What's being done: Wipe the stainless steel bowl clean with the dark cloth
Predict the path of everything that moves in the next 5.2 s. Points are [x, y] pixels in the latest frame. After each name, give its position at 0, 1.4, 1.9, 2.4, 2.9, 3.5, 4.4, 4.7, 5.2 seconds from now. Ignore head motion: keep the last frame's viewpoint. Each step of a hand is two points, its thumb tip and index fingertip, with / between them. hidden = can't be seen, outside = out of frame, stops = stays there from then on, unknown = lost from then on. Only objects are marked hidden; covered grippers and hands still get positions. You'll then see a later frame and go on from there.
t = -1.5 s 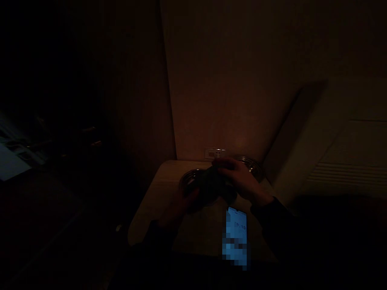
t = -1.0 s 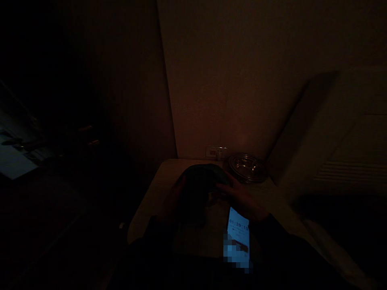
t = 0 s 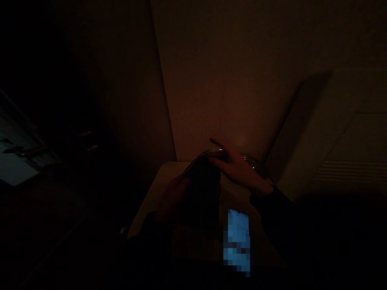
dark green cloth: [202, 189] [215, 189] [207, 186] [204, 189] [200, 187] [201, 188] [205, 196] [204, 196] [209, 195]
left hand: [193, 176]/[198, 175] [191, 182]/[192, 178] [184, 181]/[178, 170] [196, 176]/[199, 175] unknown
right hand: [208, 157]/[208, 138] [224, 166]/[218, 168] [225, 176]/[226, 170] [221, 187]/[217, 176] [207, 179]/[203, 177] [211, 182]/[211, 162] [207, 192]/[203, 185] [211, 193]/[207, 180] [215, 195]/[207, 179]

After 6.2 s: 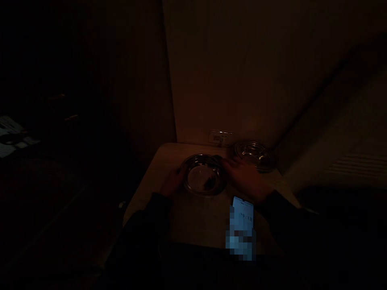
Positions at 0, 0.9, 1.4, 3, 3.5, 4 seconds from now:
dark green cloth: [222, 165] [210, 184] [208, 183] [195, 188] [193, 187] [192, 190]
stainless steel bowl: [204, 176] [204, 168] [203, 168] [199, 168] [201, 168] hidden
left hand: [187, 164]/[189, 170] [184, 160]/[192, 157] [184, 163]/[191, 160] [178, 159]/[185, 160] [178, 160]/[188, 160] unknown
right hand: [230, 170]/[221, 162] [211, 183]/[207, 180] [209, 194]/[205, 182] [195, 195]/[190, 183] [190, 195]/[185, 182] [190, 197]/[186, 181]

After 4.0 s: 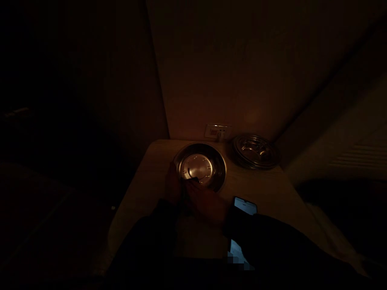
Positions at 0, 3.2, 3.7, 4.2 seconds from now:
dark green cloth: [189, 193] [207, 200] [208, 198] [204, 200]
right hand: [187, 202]/[182, 184] [206, 206]/[197, 192] stops

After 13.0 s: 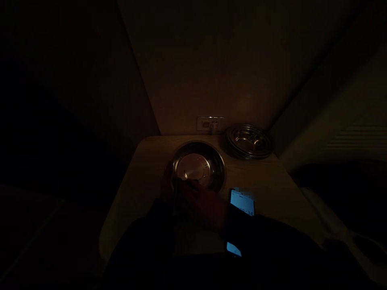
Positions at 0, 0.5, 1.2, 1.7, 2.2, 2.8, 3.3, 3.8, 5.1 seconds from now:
dark green cloth: [181, 195] [186, 195] [209, 191] [208, 189] [210, 182] [181, 188] [204, 189] [205, 187] [182, 185]
stainless steel bowl: [198, 170] [199, 171] [199, 173] [196, 173] [194, 175] [194, 163] [193, 167] [193, 168] [194, 160]
left hand: [172, 159]/[181, 161] [170, 161]/[179, 163] [173, 156]/[182, 159] [173, 155]/[179, 158] [173, 155]/[183, 158] [165, 155]/[181, 152] [169, 156]/[179, 154] [169, 155]/[177, 154] [178, 153]/[182, 150]
right hand: [185, 204]/[180, 185] [191, 208]/[183, 190] [212, 205]/[200, 191] [210, 204]/[199, 192] [218, 199]/[207, 188] [184, 189]/[178, 176] [202, 199]/[193, 188] [207, 199]/[196, 188] [180, 187]/[177, 173]

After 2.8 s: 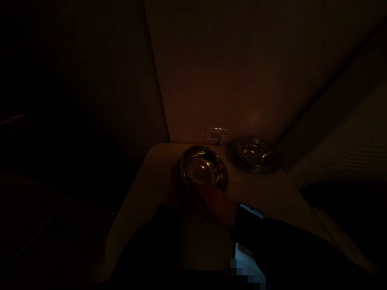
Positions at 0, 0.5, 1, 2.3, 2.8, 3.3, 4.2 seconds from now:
dark green cloth: [189, 196] [211, 199] [212, 197] [190, 194] [193, 198] [194, 199] [209, 203]
left hand: [176, 163]/[191, 160] [180, 163]/[189, 162] [180, 163]/[187, 162] [188, 162]/[192, 158] [182, 159]/[190, 158] [183, 160]/[190, 158] [181, 156]/[192, 161]
right hand: [192, 197]/[187, 184] [209, 210]/[200, 197] [214, 210]/[203, 197] [188, 195]/[185, 180] [195, 205]/[189, 187] [196, 205]/[190, 190] [214, 212]/[207, 199]

